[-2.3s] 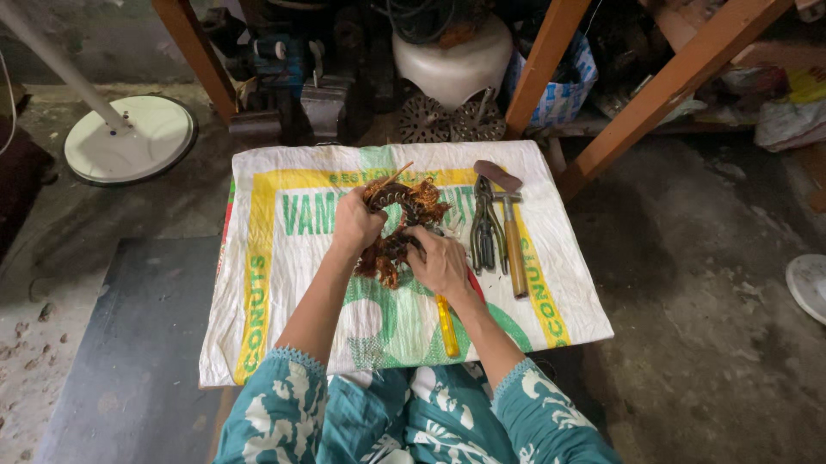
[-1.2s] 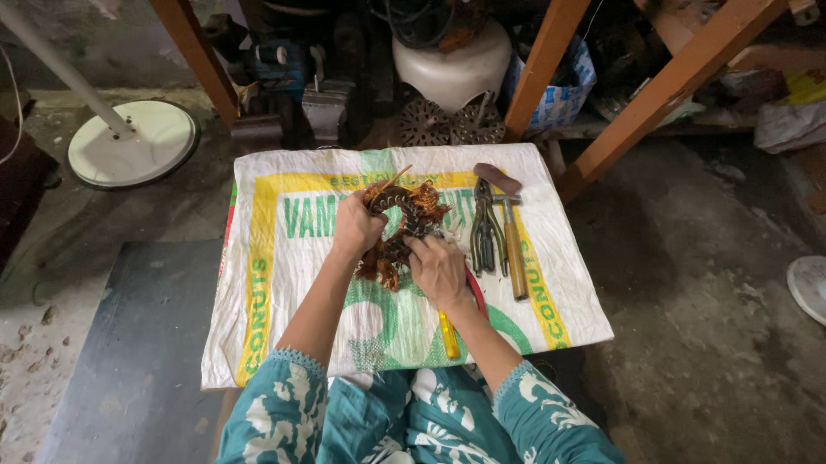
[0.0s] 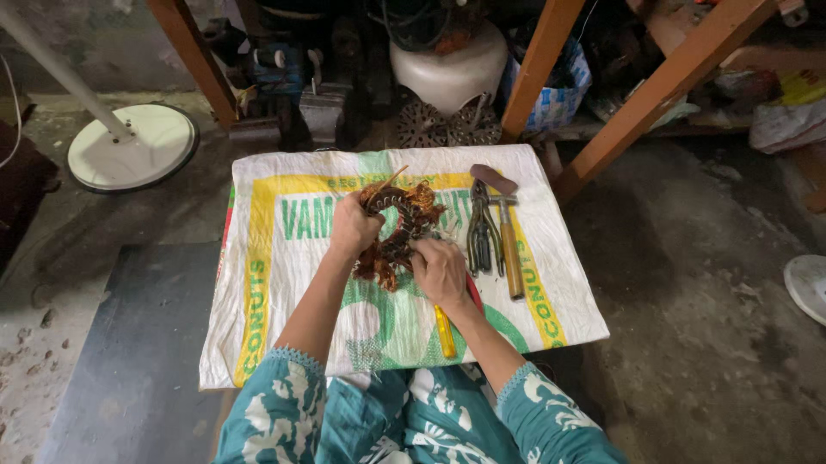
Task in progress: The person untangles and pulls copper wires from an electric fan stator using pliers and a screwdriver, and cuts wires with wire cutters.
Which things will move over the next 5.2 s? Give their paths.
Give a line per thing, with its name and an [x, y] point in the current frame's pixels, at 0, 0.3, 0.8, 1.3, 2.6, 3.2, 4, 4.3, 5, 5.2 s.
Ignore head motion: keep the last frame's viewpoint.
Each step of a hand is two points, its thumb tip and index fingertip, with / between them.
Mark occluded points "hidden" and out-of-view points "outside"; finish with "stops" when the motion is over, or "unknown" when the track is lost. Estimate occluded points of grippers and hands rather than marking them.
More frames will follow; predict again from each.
yellow-handled screwdriver: [439, 311] [439, 311] [439, 311] [439, 311] [439, 311] [439, 311] [438, 306] [438, 305] [437, 284] [456, 281]
left hand: [378, 216]/[368, 199] [379, 215]/[373, 189] [380, 215]/[372, 197] [379, 216]/[370, 202] [380, 216]/[373, 195] [379, 226]/[372, 202] [381, 214]/[374, 192] [385, 217]/[374, 190] [380, 222]/[359, 176] [385, 218]/[363, 174]
right hand: [417, 251]/[412, 242] [420, 253]/[409, 228] [420, 251]/[411, 241] [417, 260]/[404, 230] [414, 257]/[407, 249] [422, 255]/[418, 244] [427, 286]/[439, 265] [420, 296]/[429, 276] [438, 290]/[439, 273] [449, 277]/[443, 264]

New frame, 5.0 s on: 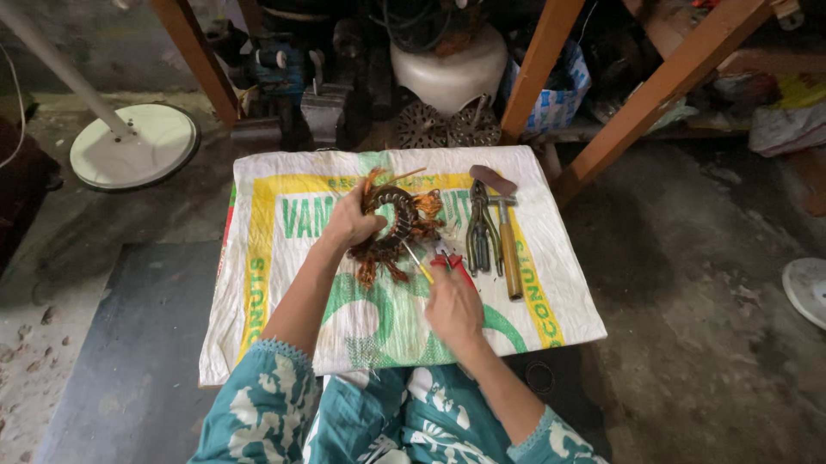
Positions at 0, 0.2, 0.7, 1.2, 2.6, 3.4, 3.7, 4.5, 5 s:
yellow-handled screwdriver: [436, 285] [455, 281] [459, 283] [468, 275] [459, 276] [457, 278] [458, 277] [454, 276] [445, 273]
right hand: [437, 290]/[438, 274] [449, 278]/[442, 264] [449, 279]/[446, 265] [457, 271]/[454, 258] [442, 269]/[430, 253] [445, 274]/[431, 253] [447, 277]/[432, 253] [442, 268]/[429, 252] [435, 265]/[426, 251]

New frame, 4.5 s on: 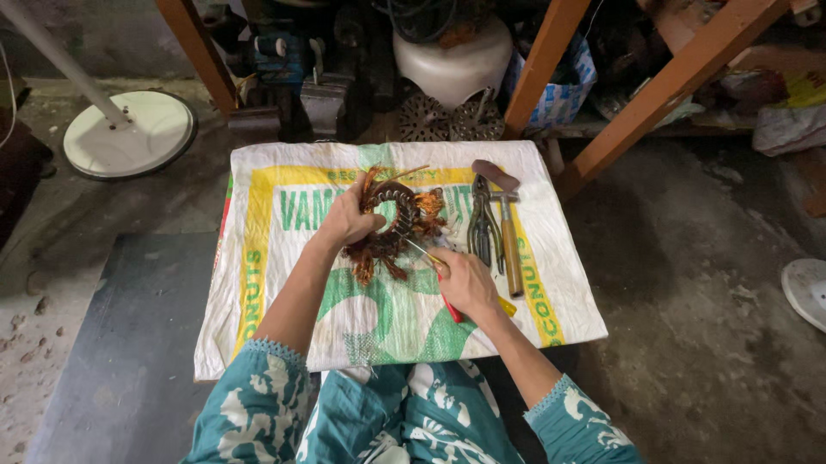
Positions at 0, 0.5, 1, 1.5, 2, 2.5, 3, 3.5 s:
yellow-handled screwdriver: [456, 273] [446, 269] [440, 269] [457, 269] stops

